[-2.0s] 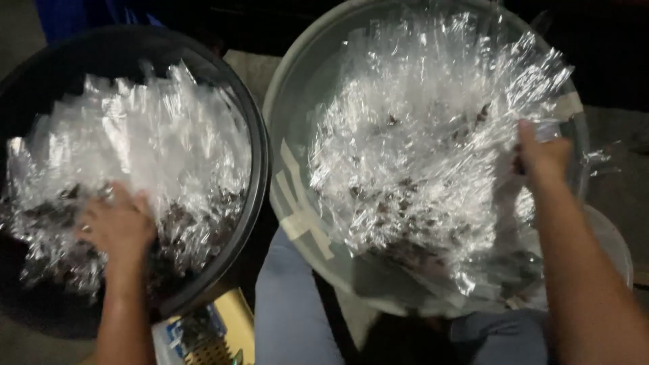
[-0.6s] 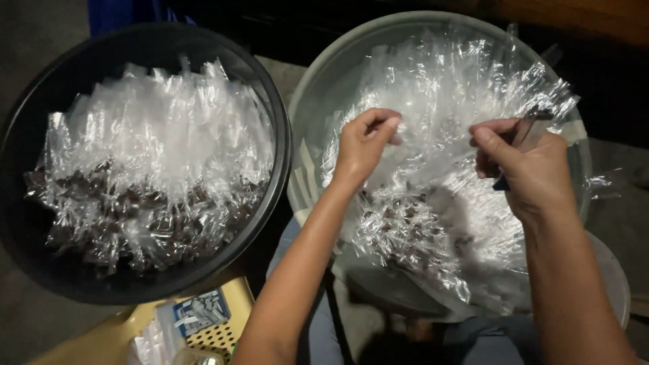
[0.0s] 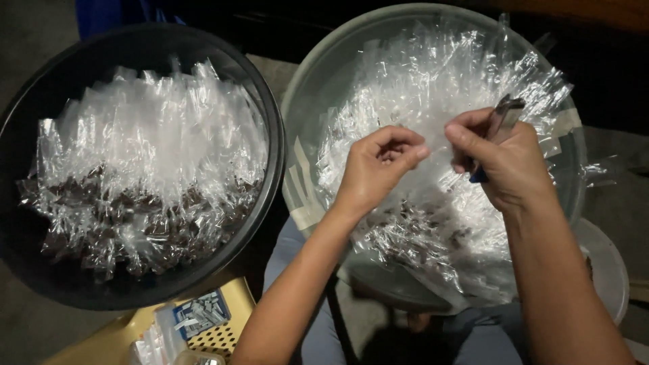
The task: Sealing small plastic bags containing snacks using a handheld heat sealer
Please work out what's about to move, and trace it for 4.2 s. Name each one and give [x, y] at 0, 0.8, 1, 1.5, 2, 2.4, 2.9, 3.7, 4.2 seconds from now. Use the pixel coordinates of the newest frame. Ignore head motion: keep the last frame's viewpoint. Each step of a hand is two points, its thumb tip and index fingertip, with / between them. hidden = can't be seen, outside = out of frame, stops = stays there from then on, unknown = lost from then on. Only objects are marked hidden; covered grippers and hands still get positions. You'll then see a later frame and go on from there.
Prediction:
metal stapler with blue end: [498, 132] [489, 143] [490, 145] [598, 148] [570, 142] [456, 155] [432, 171] [487, 157] [487, 151]
bunch of clear snack bags: [426, 172] [419, 179] [426, 181] [485, 155] [481, 154] [432, 179] [399, 160] [424, 194] [422, 175]
left hand: [424, 151]/[420, 141] [413, 141]/[409, 139] [435, 155]/[428, 147] [394, 169]/[401, 165] [377, 137]/[379, 141] [433, 168]/[433, 168] [372, 107]/[358, 96] [433, 178]/[434, 129] [446, 200]/[433, 131]
right hand: [449, 131]/[454, 130] [441, 162]/[434, 137] [440, 160]/[445, 156] [535, 132]/[543, 128] [513, 136]/[519, 133] [435, 172]/[474, 176] [426, 172]/[445, 168] [432, 171]/[429, 169] [436, 167]/[435, 163]

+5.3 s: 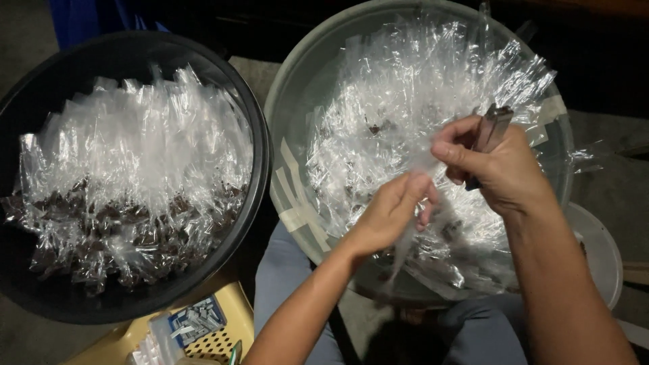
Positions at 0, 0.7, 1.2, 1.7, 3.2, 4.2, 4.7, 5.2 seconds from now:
metal stapler with blue end: [489, 138] [442, 129] [573, 136] [523, 155] [518, 127] [463, 138] [500, 135] [482, 141]
bunch of clear snack bags: [414, 208] [406, 210] [92, 151] [99, 170] stops
bunch of clear snack bags: hidden hidden hidden hidden [441, 152] [406, 171] [415, 165] [413, 176]
left hand: [422, 180]/[436, 204] [419, 197]/[425, 213] [108, 184]/[119, 183] [216, 153]/[201, 129] [414, 148]/[414, 143] [407, 144]/[396, 135] [404, 150]/[400, 144] [407, 179]/[422, 143]
right hand: [433, 151]/[437, 145] [419, 112]/[420, 146] [546, 118]/[557, 129] [495, 163]/[509, 160] [477, 108]/[487, 108] [418, 148]/[418, 135] [444, 153]/[441, 121] [431, 156]/[436, 151]

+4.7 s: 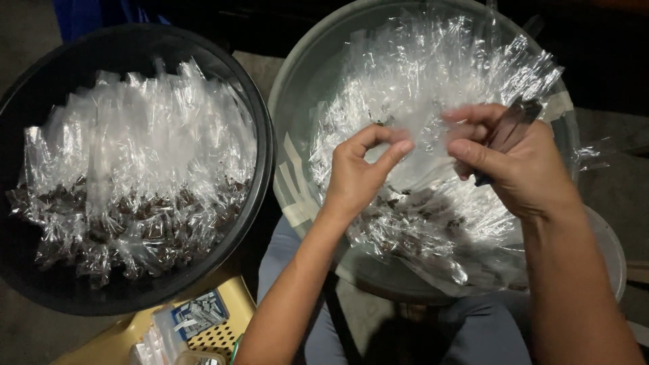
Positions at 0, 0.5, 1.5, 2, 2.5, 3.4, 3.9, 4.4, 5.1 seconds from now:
metal stapler with blue end: [508, 132] [489, 138] [469, 119] [535, 130] [533, 138] [543, 133] [499, 119] [538, 119] [535, 117]
bunch of clear snack bags: [421, 162] [418, 173] [425, 190] [98, 129] [134, 146] hidden hidden hidden hidden
bunch of clear snack bags: hidden hidden hidden hidden hidden [471, 155] [428, 158] [451, 140] [458, 173]
left hand: [409, 146]/[406, 140] [412, 176]/[428, 140] [427, 193]/[427, 215] [110, 140]/[90, 136] [161, 154]/[122, 147] [412, 121]/[416, 125] [432, 139]/[427, 132] [405, 114]/[405, 106] [459, 177]/[467, 187]
right hand: [450, 150]/[447, 117] [436, 153]/[442, 148] [454, 89]/[450, 121] [538, 92]/[518, 118] [529, 99]/[512, 119] [513, 117]/[513, 124] [458, 107]/[462, 108] [486, 108]/[490, 105] [474, 125]/[478, 127]

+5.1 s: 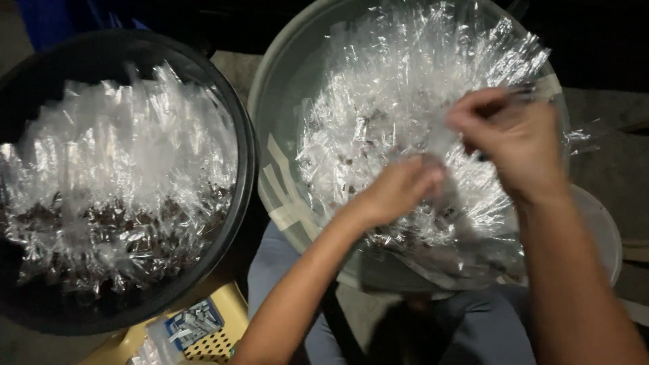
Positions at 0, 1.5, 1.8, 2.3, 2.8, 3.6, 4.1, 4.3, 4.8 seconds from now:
metal stapler with blue end: [512, 105] [514, 109] [582, 107] [468, 127] [479, 118] [563, 113] [490, 122] [492, 123] [492, 112]
bunch of clear snack bags: [438, 167] [431, 154] [459, 126] [406, 175] [425, 183] [454, 133] [411, 175] [408, 180] [412, 165]
left hand: [440, 171]/[450, 180] [417, 173]/[430, 163] [376, 146]/[378, 132] [382, 119]/[398, 127] [432, 185]/[439, 180] [342, 133]/[339, 131] [406, 159]/[412, 124] [397, 178]/[415, 148] [412, 163]/[423, 189]
right hand: [451, 116]/[456, 118] [458, 111]/[465, 108] [525, 71]/[547, 83] [416, 142]/[414, 113] [424, 137]/[429, 134] [486, 116]/[497, 110] [439, 137]/[434, 104] [435, 138]/[443, 132] [446, 97]/[448, 88]

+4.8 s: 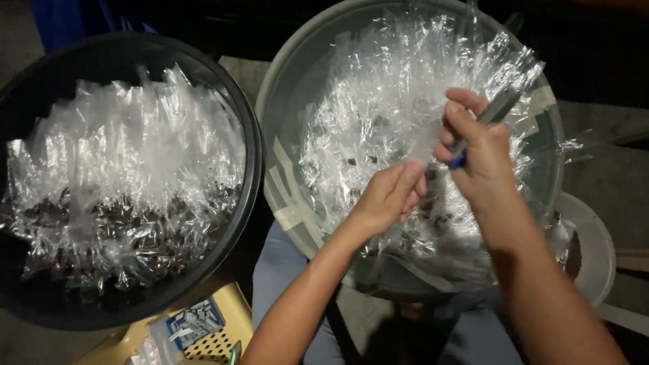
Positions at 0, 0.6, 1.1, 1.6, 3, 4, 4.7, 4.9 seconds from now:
metal stapler with blue end: [490, 120] [449, 121] [402, 229] [439, 171] [527, 114] [604, 121] [533, 119] [530, 118]
bunch of clear snack bags: [414, 167] [404, 195] [45, 164] [80, 176] hidden hidden hidden hidden
bunch of clear snack bags: hidden hidden hidden [388, 197] [434, 136] [491, 131] [442, 150] [440, 153]
left hand: [414, 166]/[424, 191] [405, 200]/[409, 214] [78, 192]/[43, 196] [269, 135]/[256, 112] [405, 170]/[412, 167] [395, 143]/[392, 144] [417, 142]/[421, 125] [416, 158]/[424, 133]
right hand: [447, 104]/[448, 96] [437, 97]/[430, 128] [371, 223]/[375, 224] [405, 175]/[400, 169] [487, 94]/[498, 103] [537, 107]/[544, 103] [473, 122]/[473, 89] [473, 122]/[471, 94]

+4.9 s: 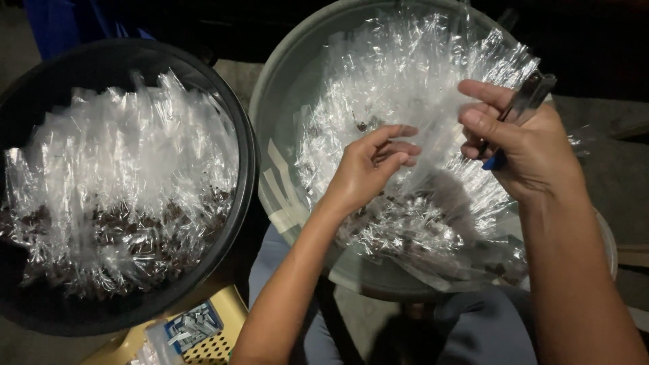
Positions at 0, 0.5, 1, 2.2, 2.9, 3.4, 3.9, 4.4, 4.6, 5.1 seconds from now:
metal stapler with blue end: [519, 114] [507, 116] [463, 130] [465, 131] [473, 126] [439, 118] [511, 127] [469, 135] [461, 135] [515, 126]
bunch of clear snack bags: [431, 150] [426, 154] [402, 163] [397, 170] [406, 162] [399, 194] [61, 159] [81, 178] [59, 183] hidden
left hand: [408, 156]/[414, 130] [400, 165]/[410, 132] [395, 153]/[399, 131] [359, 182]/[373, 160] [405, 160]/[414, 189] [403, 190]/[411, 204] [70, 200]/[92, 195] [111, 186]/[78, 185] [92, 178]/[52, 178] [339, 131]/[327, 102]
right hand: [462, 119]/[461, 91] [452, 125]/[460, 120] [412, 150]/[412, 125] [414, 146]/[418, 141] [435, 102]/[443, 96] [423, 92]/[419, 125] [518, 89]/[504, 107] [458, 100]/[448, 122] [442, 103]/[433, 119] [478, 111]/[483, 107]

